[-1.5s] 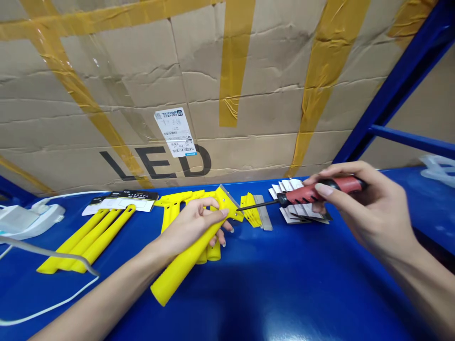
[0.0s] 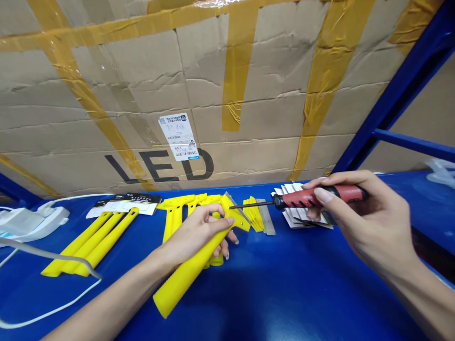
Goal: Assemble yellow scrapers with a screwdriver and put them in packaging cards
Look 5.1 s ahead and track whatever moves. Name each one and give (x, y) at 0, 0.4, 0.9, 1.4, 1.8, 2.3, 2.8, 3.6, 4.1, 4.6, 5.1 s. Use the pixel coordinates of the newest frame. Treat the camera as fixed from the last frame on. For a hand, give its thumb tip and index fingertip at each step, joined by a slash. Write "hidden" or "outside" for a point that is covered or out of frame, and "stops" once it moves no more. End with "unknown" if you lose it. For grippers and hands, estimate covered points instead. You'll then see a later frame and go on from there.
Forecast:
red and black screwdriver: (306, 198) (314, 202) (310, 201) (312, 209) (312, 201) (312, 202) (311, 203) (311, 206) (312, 206) (312, 205) (315, 202)
metal scraper blade: (240, 207) (239, 207) (240, 209) (240, 210) (241, 210) (241, 211) (241, 210) (242, 213) (242, 212) (243, 213) (244, 215)
left hand: (242, 217)/(227, 223) (244, 217)/(228, 225) (246, 219)/(230, 226) (246, 222)/(230, 226) (247, 220)/(231, 226) (244, 219)/(231, 230) (245, 220)/(232, 231) (243, 222)/(233, 232) (244, 222)/(233, 232) (246, 222)/(233, 233) (247, 223)/(237, 236)
right hand: (314, 193)/(324, 185) (326, 207)/(334, 186) (319, 205)/(320, 186) (322, 201)/(317, 195) (325, 202)/(322, 174) (321, 205)/(324, 170) (324, 200)/(321, 169) (324, 197)/(316, 184) (327, 199)/(318, 186) (323, 204)/(323, 179) (321, 207)/(328, 185)

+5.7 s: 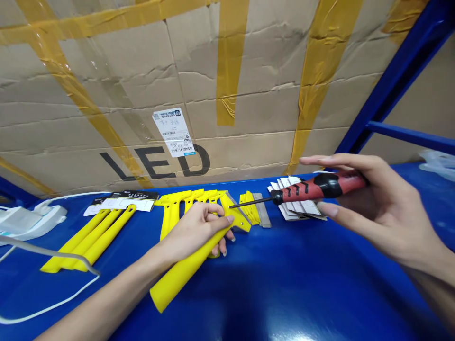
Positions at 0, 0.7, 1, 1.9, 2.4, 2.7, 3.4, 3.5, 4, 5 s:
red and black screwdriver: (304, 191) (310, 176) (294, 181) (280, 211) (284, 209) (298, 198) (283, 207) (283, 207) (283, 209) (311, 182)
yellow scraper handle: (192, 257) (195, 243) (200, 224) (213, 232) (213, 232) (193, 209) (187, 226) (189, 226) (172, 238) (172, 238)
yellow blade clamp plate: (235, 212) (234, 204) (236, 209) (255, 228) (256, 226) (271, 210) (262, 221) (261, 221) (259, 226) (250, 202)
metal scraper blade: (239, 207) (240, 206) (240, 206) (263, 227) (263, 226) (278, 210) (266, 221) (265, 221) (265, 225) (291, 199)
left hand: (240, 216)/(232, 232) (235, 216)/(227, 212) (220, 220)/(227, 213) (235, 232)/(240, 231) (233, 230)/(237, 231) (208, 208)/(210, 208) (191, 193)/(188, 186) (193, 195)/(190, 189) (252, 216)/(249, 213) (256, 200)/(256, 191)
right hand: (313, 198)/(314, 167) (329, 168)/(336, 167) (305, 187)/(301, 180) (249, 222)/(259, 221) (249, 219)/(265, 226) (264, 207)/(282, 209) (251, 216)/(269, 217) (251, 216)/(268, 217) (250, 222)/(264, 222) (289, 195)/(293, 192)

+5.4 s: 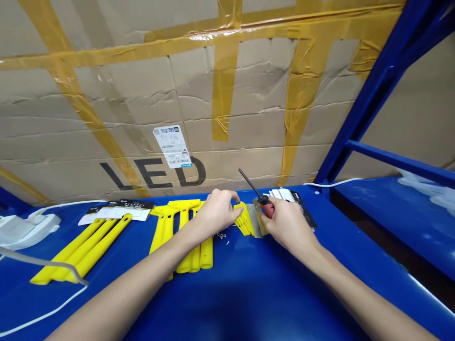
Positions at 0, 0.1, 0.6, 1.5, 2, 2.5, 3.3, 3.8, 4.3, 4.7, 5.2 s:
red and black screwdriver: (262, 200) (256, 199) (257, 207) (255, 218) (273, 209) (255, 205) (140, 229) (229, 198) (279, 211) (281, 205) (322, 187)
yellow scraper with blade: (102, 246) (102, 246) (102, 246) (102, 246) (102, 246) (102, 246) (94, 250) (151, 213) (227, 224) (226, 214) (274, 180)
black and white packaging card: (134, 209) (134, 209) (134, 209) (134, 209) (134, 209) (134, 209) (126, 214) (181, 196) (258, 226) (249, 217) (205, 197)
left hand: (241, 209)/(240, 205) (233, 212)/(234, 208) (216, 249)/(213, 226) (210, 242)/(209, 222) (223, 218)/(224, 227) (200, 215)/(202, 222) (109, 238)/(121, 219) (161, 217)/(168, 204) (238, 235)/(251, 214) (234, 245)/(248, 201) (206, 220)/(207, 189)
right hand: (264, 212)/(265, 216) (259, 212)/(261, 216) (253, 220)/(251, 209) (249, 212)/(255, 215) (271, 198)/(279, 206) (263, 194)/(258, 197) (129, 239)/(147, 228) (205, 193)/(211, 196) (256, 230)/(284, 229) (258, 216)/(274, 218) (292, 189)/(311, 199)

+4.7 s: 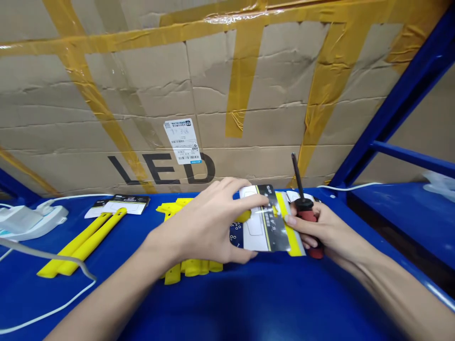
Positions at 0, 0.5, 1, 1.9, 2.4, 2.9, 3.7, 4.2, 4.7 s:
red and black screwdriver: (304, 208) (351, 190) (394, 186) (285, 212) (296, 210) (296, 212) (294, 211) (289, 216) (298, 204)
yellow scraper with blade: (243, 216) (294, 181) (333, 173) (199, 234) (192, 226) (195, 230) (194, 230) (196, 238) (201, 241)
black and white packaging card: (267, 220) (219, 196) (314, 215) (301, 215) stops
left hand: (251, 249)/(267, 203) (220, 221)/(221, 188) (324, 231)/(309, 202) (237, 223)/(234, 202) (223, 214)/(219, 190) (225, 214)/(218, 191) (224, 214)/(217, 191) (229, 217)/(223, 192) (234, 214)/(226, 193)
right hand: (279, 219)/(294, 222) (314, 191)/(334, 203) (349, 180)/(369, 193) (274, 219)/(280, 204) (293, 213)/(288, 204) (294, 214)/(287, 206) (293, 213)/(287, 206) (298, 195)/(291, 199) (301, 204)/(309, 181)

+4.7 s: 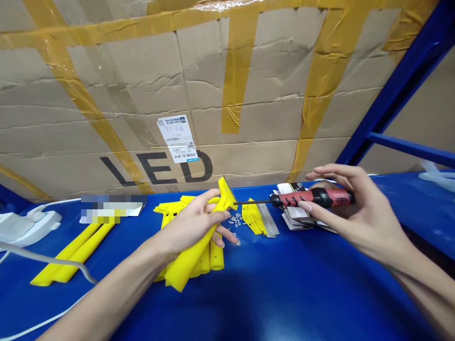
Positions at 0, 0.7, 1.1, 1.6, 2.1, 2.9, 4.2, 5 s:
yellow scraper with blade: (201, 242) (199, 241) (197, 240) (198, 244) (198, 242) (197, 243) (196, 246) (199, 255)
left hand: (233, 212)/(224, 191) (232, 212)/(221, 192) (232, 213)/(220, 192) (235, 219)/(226, 193) (234, 219)/(229, 195) (234, 219)/(231, 197) (237, 224)/(235, 209) (239, 228)/(234, 215)
right hand: (302, 199)/(308, 175) (307, 195)/(300, 187) (309, 195)/(300, 191) (312, 195)/(307, 188) (312, 196)/(302, 189) (312, 199)/(305, 186) (315, 197)/(321, 185) (317, 197)/(317, 181)

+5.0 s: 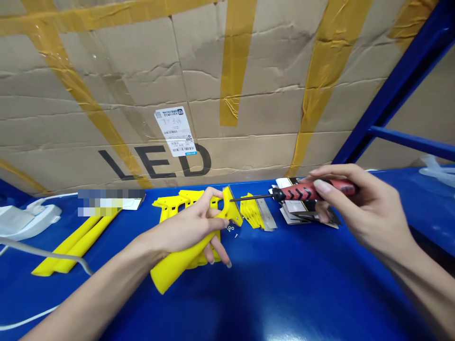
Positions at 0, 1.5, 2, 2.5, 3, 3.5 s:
red and black screwdriver: (299, 193) (297, 190) (300, 190) (301, 189) (300, 191) (312, 187)
left hand: (234, 220)/(230, 207) (228, 215)/(219, 192) (230, 218)/(222, 193) (234, 218)/(228, 201) (236, 219)/(225, 196) (236, 213)/(231, 197)
right hand: (313, 188)/(314, 172) (311, 192)/(311, 169) (316, 193)/(318, 162) (321, 189)/(316, 168) (310, 187)/(313, 171) (328, 178)/(334, 168)

